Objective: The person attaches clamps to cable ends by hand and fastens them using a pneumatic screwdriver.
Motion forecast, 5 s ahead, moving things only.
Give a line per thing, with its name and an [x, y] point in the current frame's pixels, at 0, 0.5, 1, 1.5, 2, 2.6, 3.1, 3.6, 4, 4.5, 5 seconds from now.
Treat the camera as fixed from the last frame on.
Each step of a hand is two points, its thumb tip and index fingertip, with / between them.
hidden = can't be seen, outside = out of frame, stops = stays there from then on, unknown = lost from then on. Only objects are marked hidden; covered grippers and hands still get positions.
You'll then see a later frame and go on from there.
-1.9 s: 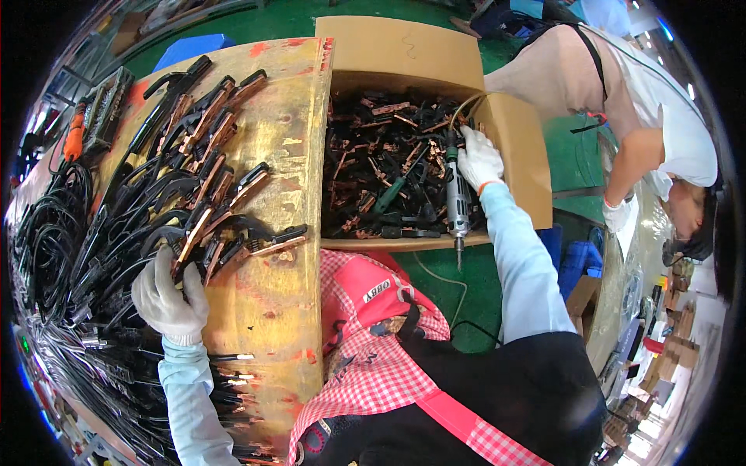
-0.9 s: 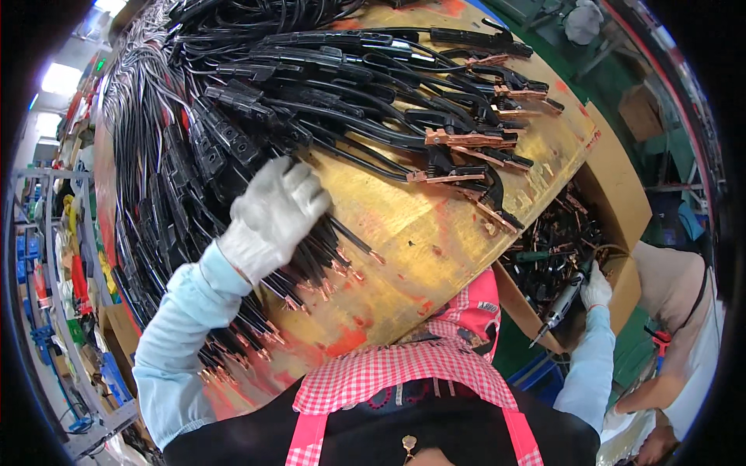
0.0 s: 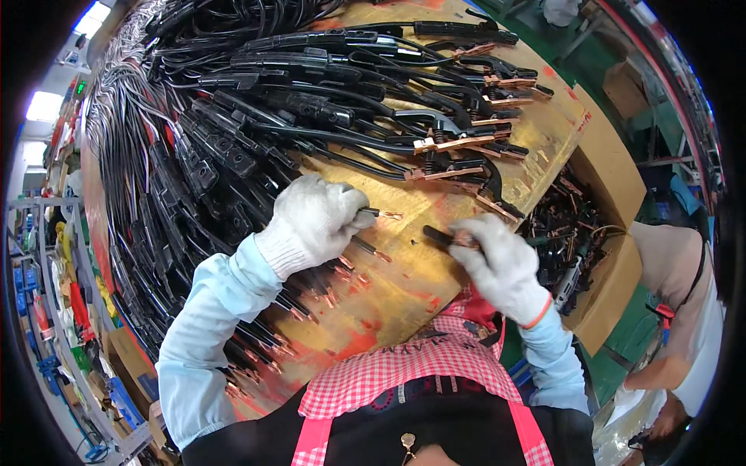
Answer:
silver pneumatic screwdriver: [569, 283] [569, 283] [569, 283] [569, 283] [569, 283] [572, 273] [566, 161] [537, 185] [533, 191] [565, 205] hidden
copper and black clamp: [455, 239] [414, 215] [401, 221] [390, 211] [397, 212] [426, 215] [407, 205] [405, 207] [404, 207] [420, 206] hidden
black cable with handle sleeve: [368, 212] [379, 207] [373, 217] [361, 208] [367, 208] [376, 205] [371, 199] [375, 207] [377, 208] [363, 196] hidden
left hand: [352, 219]/[351, 214] [376, 214]/[382, 204] [374, 225]/[372, 224] [359, 216]/[359, 208] [350, 223]/[356, 209] [389, 219]/[389, 197] [383, 214]/[378, 197] [386, 222]/[381, 205] [387, 221]/[378, 208] [376, 200]/[375, 185] [421, 148]/[421, 129]
right hand: [457, 252]/[465, 229] [399, 233]/[411, 208] [391, 238]/[398, 214] [379, 228]/[390, 209] [392, 228]/[398, 202] [576, 258]/[571, 255] [477, 180]/[495, 140] [470, 196]/[472, 136] [469, 191]/[465, 144] [564, 194]/[549, 185] [556, 238]/[574, 227]

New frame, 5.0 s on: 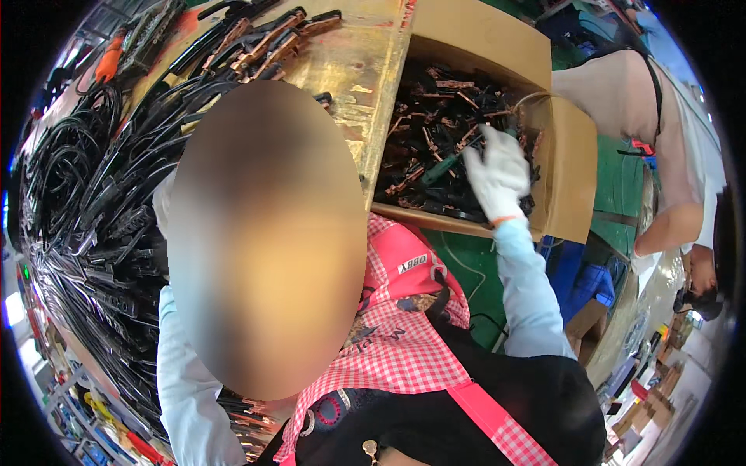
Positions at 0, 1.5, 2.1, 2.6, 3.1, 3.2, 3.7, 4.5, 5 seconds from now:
copper and black clamp: hidden [312, 254] [265, 268] [259, 278] [255, 282] [254, 282] [250, 283] [275, 273] [266, 264]
black cable with handle sleeve: hidden [241, 270] [244, 275] [248, 282] [245, 284] [245, 283] [239, 287] [239, 288] [232, 278]
left hand: [238, 183]/[212, 178] [246, 275]/[243, 257] [249, 281]/[253, 271] [252, 284]/[258, 289] [250, 287]/[253, 291] [249, 289]/[252, 295] [244, 294]/[245, 288] [256, 299]/[242, 272] [250, 280]/[238, 256]
right hand: [467, 153]/[483, 129] [321, 257]/[316, 223] [278, 277]/[264, 251] [280, 279]/[257, 262] [272, 289]/[253, 267] [271, 289]/[253, 267] [265, 290]/[258, 269] [333, 219]/[335, 178] [489, 168]/[502, 160]

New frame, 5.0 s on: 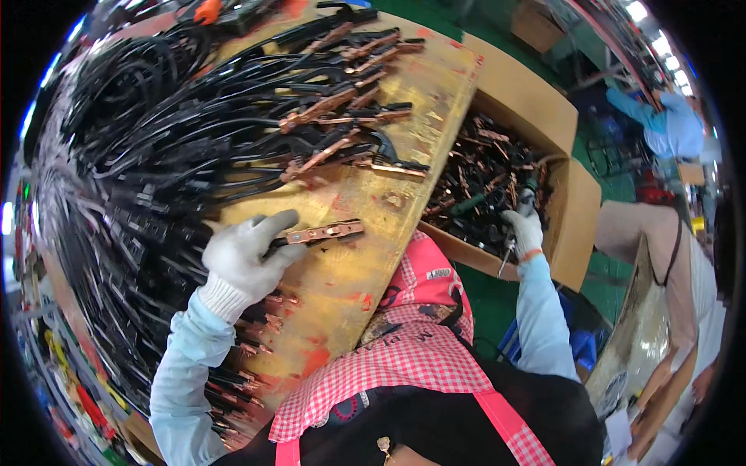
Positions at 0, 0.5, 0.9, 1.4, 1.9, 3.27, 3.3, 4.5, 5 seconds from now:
silver pneumatic screwdriver: [520, 224] [448, 140] [391, 141] [344, 169] [417, 134] [514, 211] stops
copper and black clamp: [324, 232] [333, 214] [318, 216] [320, 221] [341, 215] stops
black cable with handle sleeve: [276, 242] [290, 226] [292, 227] [300, 230] [305, 220] [266, 231] stops
black cable with handle sleeve: hidden hidden hidden hidden hidden [253, 270] [252, 271] [261, 259] [272, 263]
left hand: [294, 248]/[289, 223] [305, 230]/[296, 211] [313, 233]/[301, 217] [317, 239]/[304, 225] [320, 227]/[305, 221] [261, 292]/[242, 293] [259, 293]/[241, 297] [257, 264]/[247, 257] [266, 270]/[261, 263]
right hand: [508, 210]/[519, 206] [422, 136]/[414, 108] [356, 166]/[338, 127] [319, 184]/[311, 133] [363, 154]/[353, 129] [275, 276]/[268, 253] [275, 273]/[268, 252] [283, 268]/[287, 261] [283, 270]/[274, 249]

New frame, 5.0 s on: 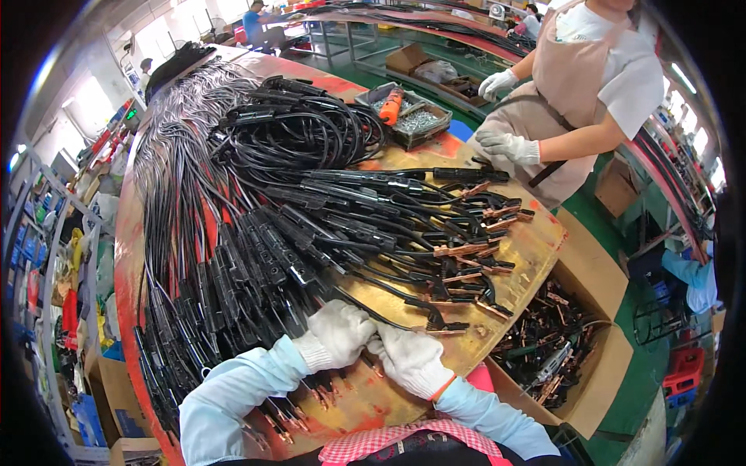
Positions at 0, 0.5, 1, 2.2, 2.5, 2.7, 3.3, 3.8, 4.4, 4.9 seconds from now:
copper and black clamp: hidden hidden hidden hidden hidden [575, 322] [541, 287] [412, 346] [409, 353] [401, 345]
black cable with handle sleeve: [371, 338] [367, 338] [364, 331] [378, 340] [382, 336] [375, 345] [391, 328] [389, 336] [385, 349] [385, 345]
left hand: [361, 340]/[361, 334] [365, 343]/[365, 336] [355, 337]/[358, 328] [378, 347]/[366, 341] [386, 342]/[372, 334] [374, 352]/[359, 346] [386, 335]/[396, 324] [383, 339]/[389, 337] [379, 353]/[383, 350] [384, 348]/[375, 353]
right hand: [379, 346]/[380, 328] [415, 369]/[411, 356] [518, 309]/[526, 301] [529, 274]/[533, 272] [547, 293]/[547, 290] [566, 339]/[567, 327] [527, 313]/[512, 308] [401, 356]/[408, 337] [398, 363]/[401, 342] [394, 354]/[398, 337]

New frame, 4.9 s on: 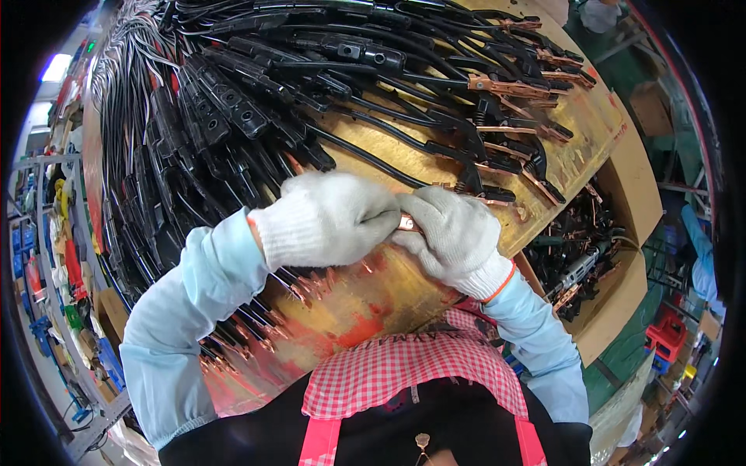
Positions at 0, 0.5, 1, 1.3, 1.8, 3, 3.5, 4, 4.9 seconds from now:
silver pneumatic screwdriver: [579, 270] [579, 270] [582, 262] [583, 258] [606, 226] [591, 245] [580, 275] [588, 275] hidden
copper and black clamp: [408, 224] [401, 217] [436, 223] [433, 219] [433, 205] [429, 206] [431, 201] [434, 199] [500, 155]
black cable with handle sleeve: [385, 221] [379, 214] [386, 208] [380, 205] [376, 198] [392, 204] [398, 199] [397, 194] [446, 146]
left hand: [383, 227]/[370, 233] [361, 224]/[359, 214] [397, 240]/[401, 195] [396, 229]/[397, 194] [395, 217]/[395, 188] [404, 224]/[384, 208] [404, 219]/[392, 199] [408, 210]/[399, 192] [467, 164]/[463, 128]
right hand: [398, 236]/[404, 210] [390, 229]/[398, 206] [580, 241]/[608, 241] [579, 245]/[588, 248] [603, 222]/[598, 181] [538, 219]/[573, 167] [506, 250]/[537, 195] [503, 232]/[520, 199] [571, 254]/[585, 256]

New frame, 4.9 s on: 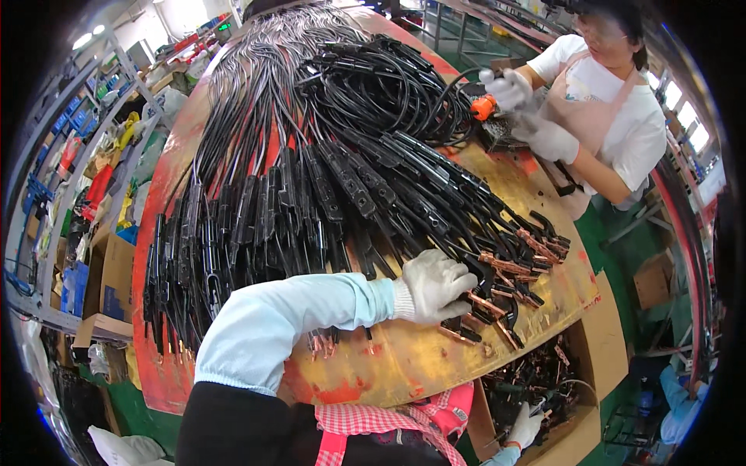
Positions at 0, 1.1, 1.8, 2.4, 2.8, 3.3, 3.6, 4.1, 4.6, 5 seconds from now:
copper and black clamp: hidden hidden hidden hidden hidden [580, 372] [450, 357] [422, 346] [405, 344] [404, 341]
black cable with handle sleeve: [455, 292] hidden hidden hidden hidden hidden [449, 278] stops
black cable with handle sleeve: hidden [393, 314] [400, 334] [373, 320] [364, 320] [402, 312] [403, 322] [400, 330] [391, 335] [393, 329]
left hand: [463, 308]/[469, 284] [381, 305]/[379, 298] [384, 325]/[383, 319] [369, 322]/[379, 316] [361, 322]/[371, 313] [393, 323]/[408, 316] [394, 326]/[409, 323] [395, 332]/[399, 330] [392, 339]/[382, 341] [394, 331]/[385, 334]
right hand: [527, 405]/[541, 409] [386, 333]/[402, 329] [404, 354]/[405, 347] [526, 372]/[535, 369] [546, 340]/[557, 341] [586, 372]/[583, 360] [453, 367]/[465, 356] [408, 349]/[421, 334] [398, 348]/[407, 334] [394, 346]/[406, 331]

